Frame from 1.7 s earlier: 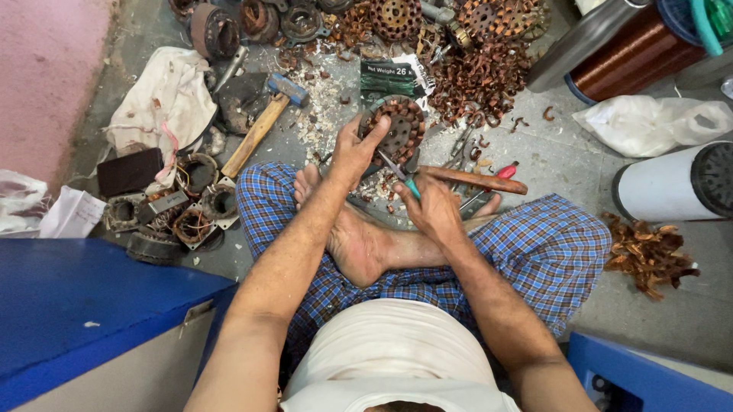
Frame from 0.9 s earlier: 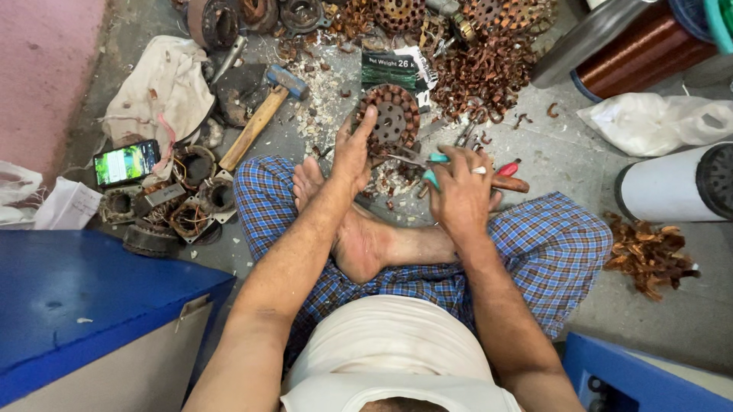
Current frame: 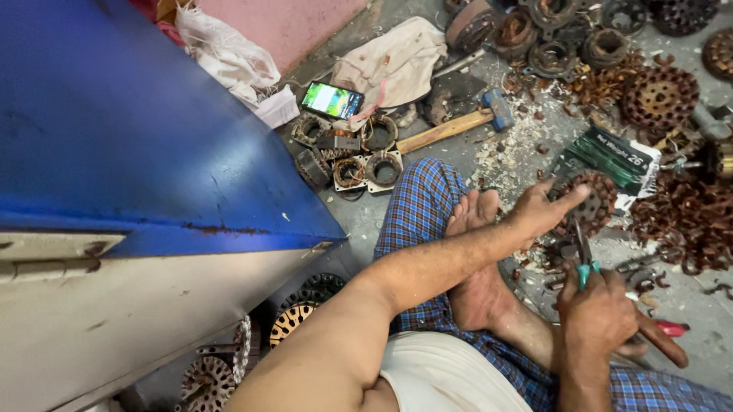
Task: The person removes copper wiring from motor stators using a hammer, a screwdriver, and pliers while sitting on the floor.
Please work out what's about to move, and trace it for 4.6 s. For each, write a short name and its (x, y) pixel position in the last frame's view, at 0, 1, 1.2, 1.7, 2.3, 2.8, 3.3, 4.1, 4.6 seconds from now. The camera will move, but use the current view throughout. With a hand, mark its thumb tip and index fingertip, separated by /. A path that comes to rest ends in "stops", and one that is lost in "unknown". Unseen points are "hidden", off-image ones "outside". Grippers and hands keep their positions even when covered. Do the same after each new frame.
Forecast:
round motor stator with copper windings: (585, 204) (584, 211) (584, 213) (596, 227) (620, 225) (593, 217) (591, 243) (596, 229) (599, 235)
teal-handled long-nose pliers: (585, 261) (610, 306) (589, 302) (582, 304) (574, 294) (601, 311) (567, 307) (576, 309) (581, 315)
left hand: (584, 194)/(555, 184) (568, 191)/(566, 188) (573, 196)/(569, 192) (591, 212)/(590, 201) (582, 207)/(603, 209) (582, 205)/(577, 194) (586, 219)/(570, 212) (585, 202)/(595, 201) (591, 215)/(600, 205)
right hand: (570, 269)/(586, 285) (593, 312)/(587, 313) (590, 313)/(576, 301) (597, 320)/(562, 322) (562, 296)/(540, 307) (584, 320)/(575, 320) (577, 314)/(559, 334) (592, 331)/(556, 320) (604, 337)/(565, 334)

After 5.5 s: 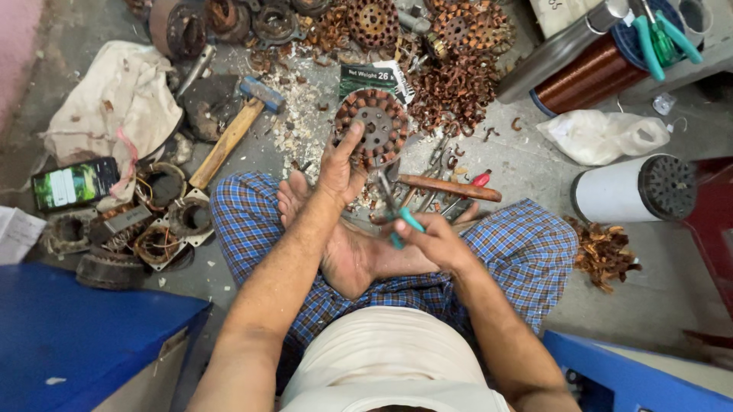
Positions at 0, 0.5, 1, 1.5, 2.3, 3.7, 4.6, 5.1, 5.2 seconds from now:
round motor stator with copper windings: (371, 127) (378, 133) (371, 133) (381, 143) (371, 134) (388, 140) (375, 132) stops
teal-handled long-nose pliers: (397, 213) (405, 200) (411, 206) (412, 213) (402, 209) (404, 212) (404, 196) (396, 194) (391, 198)
left hand: (356, 127)/(360, 114) (372, 137)/(376, 114) (366, 138)/(368, 110) (375, 147)/(378, 124) (358, 133)/(356, 117) (364, 134)/(375, 126) (369, 143)/(356, 120) stops
right hand: (396, 225)/(383, 225) (421, 206)/(414, 230) (426, 214)/(405, 229) (423, 212)/(423, 241) (397, 226)/(388, 221) (398, 218)/(400, 237) (396, 207)/(396, 216) (395, 195)/(387, 213) (398, 196)/(393, 220)

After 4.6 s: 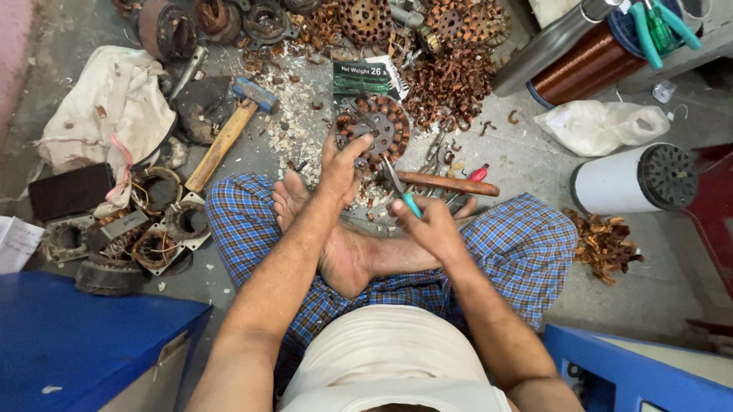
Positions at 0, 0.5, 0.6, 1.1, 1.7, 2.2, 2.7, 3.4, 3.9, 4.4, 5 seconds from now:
round motor stator with copper windings: (373, 130) (374, 130) (373, 132) (373, 134) (373, 137) (377, 138) (381, 152) (392, 131) (368, 136) (374, 136) (378, 144)
teal-handled long-nose pliers: (403, 195) (395, 192) (390, 197) (393, 212) (419, 200) (412, 216) (415, 218) (395, 205) (407, 202) (398, 210) (411, 216)
left hand: (367, 141)/(354, 119) (368, 139)/(355, 120) (366, 137)/(358, 118) (365, 138)/(343, 117) (368, 140)/(356, 117) (369, 141)/(369, 118) (370, 142)/(360, 128) (353, 137)/(379, 126) (362, 138)/(351, 120) (366, 137)/(358, 117) (371, 143)/(366, 122)
right hand: (395, 206)/(395, 215) (394, 194)/(386, 212) (397, 195)/(392, 219) (387, 225)/(385, 218) (413, 210)/(414, 221) (424, 225)/(407, 238) (433, 216)/(416, 242) (392, 207)/(387, 227) (402, 213)/(399, 221) (411, 219)/(396, 236) (425, 211)/(411, 236)

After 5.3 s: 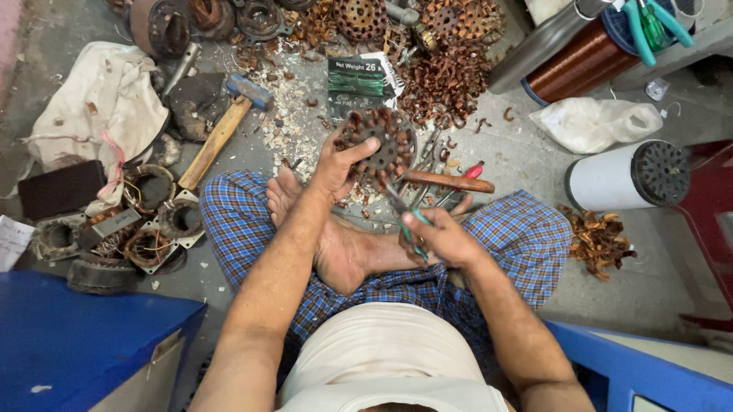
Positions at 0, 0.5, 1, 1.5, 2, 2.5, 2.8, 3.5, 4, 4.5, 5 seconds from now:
round motor stator with copper windings: (376, 145) (376, 130) (365, 134) (367, 139) (372, 145) (377, 129) (350, 133) (346, 134) (341, 131) (357, 139) (355, 142)
teal-handled long-nose pliers: (408, 213) (385, 207) (408, 195) (402, 209) (410, 211) (425, 182) (411, 187) (393, 189) (387, 179) (396, 193) (400, 197)
left hand: (372, 146)/(368, 122) (354, 135)/(364, 119) (358, 137)/(349, 113) (356, 137)/(353, 118) (363, 139)/(359, 118) (357, 138)/(355, 92) (320, 116)/(351, 105) (321, 113)/(352, 108) (354, 130)/(347, 106) (360, 142)/(369, 128) (350, 142)/(366, 136)
right hand: (404, 217)/(411, 247) (383, 219)/(381, 231) (401, 205)/(406, 219) (418, 212)/(400, 230) (401, 222)/(415, 231) (418, 195)/(433, 187) (407, 200)/(415, 186) (388, 200)/(397, 200) (378, 191)/(400, 187) (387, 202)/(389, 203) (413, 189)/(406, 212)

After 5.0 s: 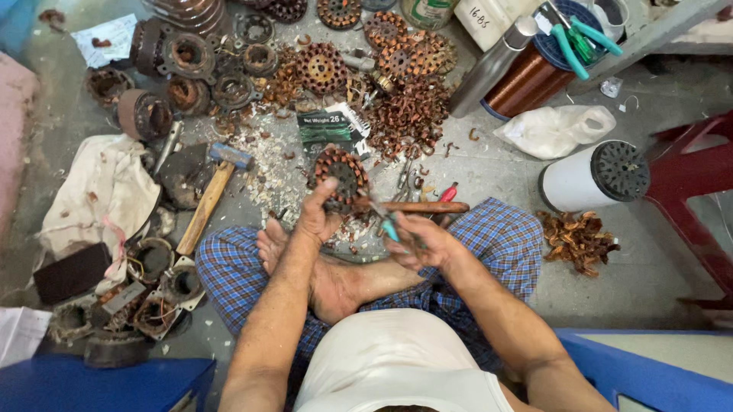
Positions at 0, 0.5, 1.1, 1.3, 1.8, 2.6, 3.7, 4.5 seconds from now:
teal-handled long-nose pliers: (387, 223) (461, 126) (388, 203) (385, 201) (381, 214) (445, 159) (379, 184) (390, 206)
left hand: (333, 180)/(349, 172) (300, 156)/(328, 151) (299, 160)/(329, 155) (303, 160)/(333, 156) (323, 162)/(340, 158) (317, 157)/(335, 157) (309, 168)/(346, 159) (303, 159)/(349, 152)
right hand: (398, 214)/(394, 236) (462, 150)/(466, 136) (402, 216)/(396, 203) (401, 215)/(400, 203) (382, 227)/(393, 225) (432, 169)/(428, 172) (381, 201)/(382, 188) (401, 218)/(396, 204)

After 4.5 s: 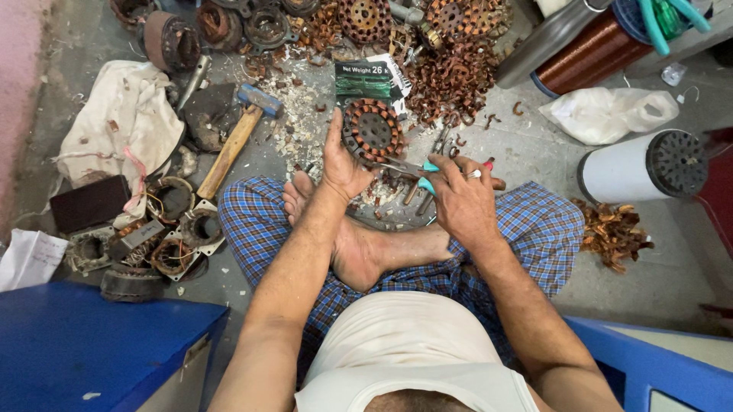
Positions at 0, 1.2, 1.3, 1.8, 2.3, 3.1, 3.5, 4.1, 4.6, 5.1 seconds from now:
teal-handled long-nose pliers: (420, 173) (405, 183) (414, 192) (504, 97) (401, 174) (402, 183) (531, 89) (420, 175) (409, 184) (407, 187)
left hand: (333, 110)/(383, 108) (339, 121)/(372, 109) (332, 125)/(363, 98) (328, 109)/(372, 108) (330, 115)/(361, 117) (339, 117)/(378, 109) (332, 114)/(359, 107) (334, 110)/(376, 115) (346, 115)/(376, 121) (364, 124)/(393, 116)
right hand: (431, 187)/(428, 172) (411, 189)/(402, 206) (426, 188)/(415, 205) (505, 119)/(511, 107) (413, 192)/(410, 173) (421, 183)/(411, 203) (521, 108)/(527, 91) (433, 191)/(427, 177) (404, 200)/(409, 196) (427, 190)/(408, 206)

